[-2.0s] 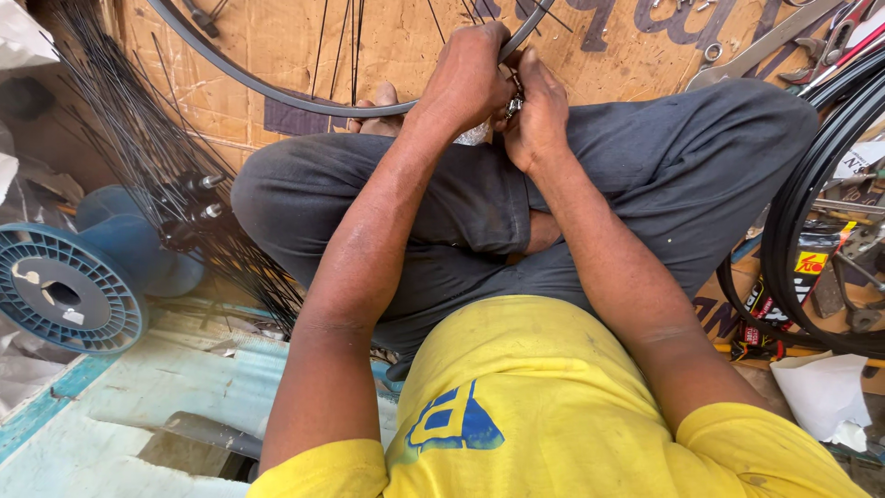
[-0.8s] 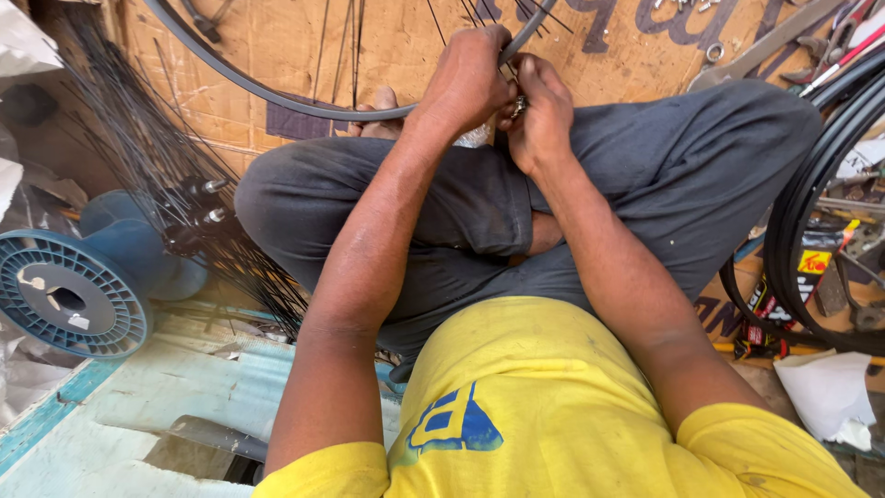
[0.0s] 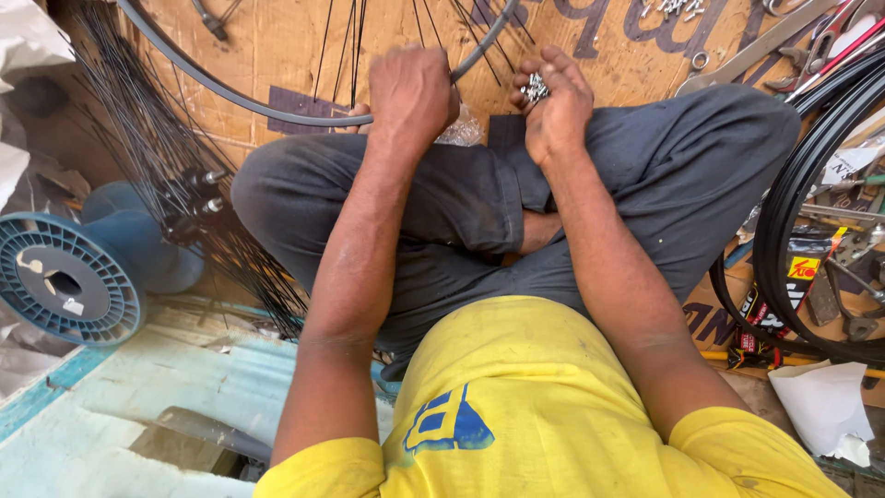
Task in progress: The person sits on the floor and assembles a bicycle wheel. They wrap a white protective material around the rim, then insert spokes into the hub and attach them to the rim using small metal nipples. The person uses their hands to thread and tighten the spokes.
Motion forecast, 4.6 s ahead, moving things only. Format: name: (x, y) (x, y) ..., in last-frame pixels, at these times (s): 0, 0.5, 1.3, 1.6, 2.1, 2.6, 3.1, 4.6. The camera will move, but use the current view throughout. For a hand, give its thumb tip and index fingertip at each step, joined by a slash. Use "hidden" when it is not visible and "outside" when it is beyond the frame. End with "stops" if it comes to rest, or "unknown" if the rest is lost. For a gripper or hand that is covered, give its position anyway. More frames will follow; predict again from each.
bicycle wheel with grey rim and black spokes: (325, 48) (327, 53) (335, 57) (336, 58) (333, 59) (335, 59) (327, 55) (322, 67)
left hand: (450, 84)/(442, 70) (490, 65)/(481, 20) (514, 63)/(491, 31) (515, 65)/(492, 29) (514, 61)/(493, 27) (511, 63)/(491, 29) (507, 64)/(485, 33) (490, 81)/(472, 46)
right hand: (549, 64)/(544, 51) (568, 59)/(560, 55) (540, 76)/(538, 69) (536, 81)/(543, 71) (538, 80)/(545, 70) (542, 67)/(541, 52) (538, 59)/(532, 52) (553, 58)/(553, 55)

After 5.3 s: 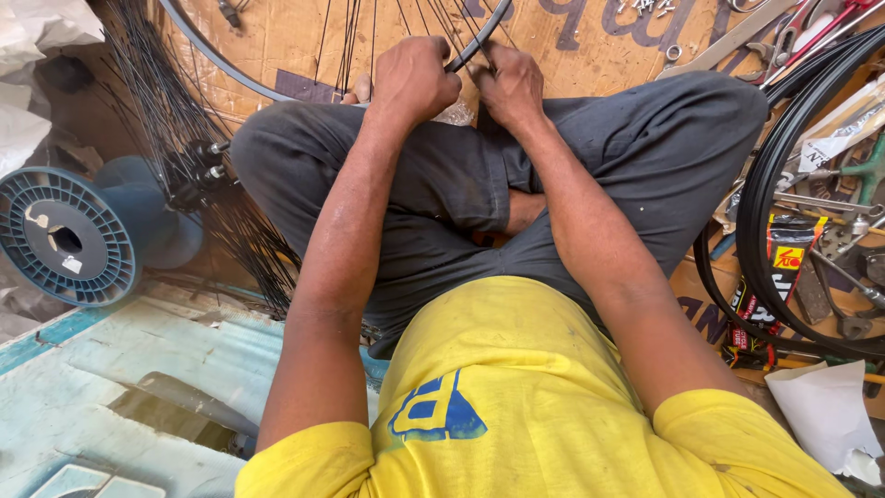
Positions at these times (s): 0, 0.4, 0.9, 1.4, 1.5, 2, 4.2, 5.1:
bicycle wheel with grey rim and black spokes: (339, 39) (347, 33) outside outside outside outside outside (362, 25)
left hand: (447, 77)/(443, 65) (445, 86)/(444, 79) outside outside outside outside unknown
right hand: (478, 62)/(484, 50) (476, 50)/(470, 31) (473, 61)/(463, 39) (487, 57)/(487, 46) (511, 46)/(513, 37) (563, 4)/(548, 24) outside/(550, 23) (527, 56)/(529, 46)

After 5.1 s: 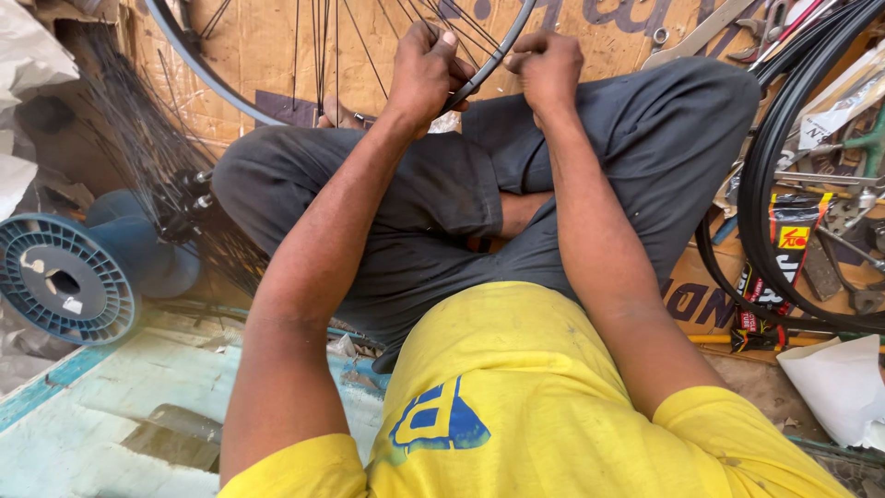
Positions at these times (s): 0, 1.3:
left hand: (450, 29)/(450, 44) (456, 25)/(442, 28)
right hand: (515, 60)/(516, 50) (556, 14)/(556, 16)

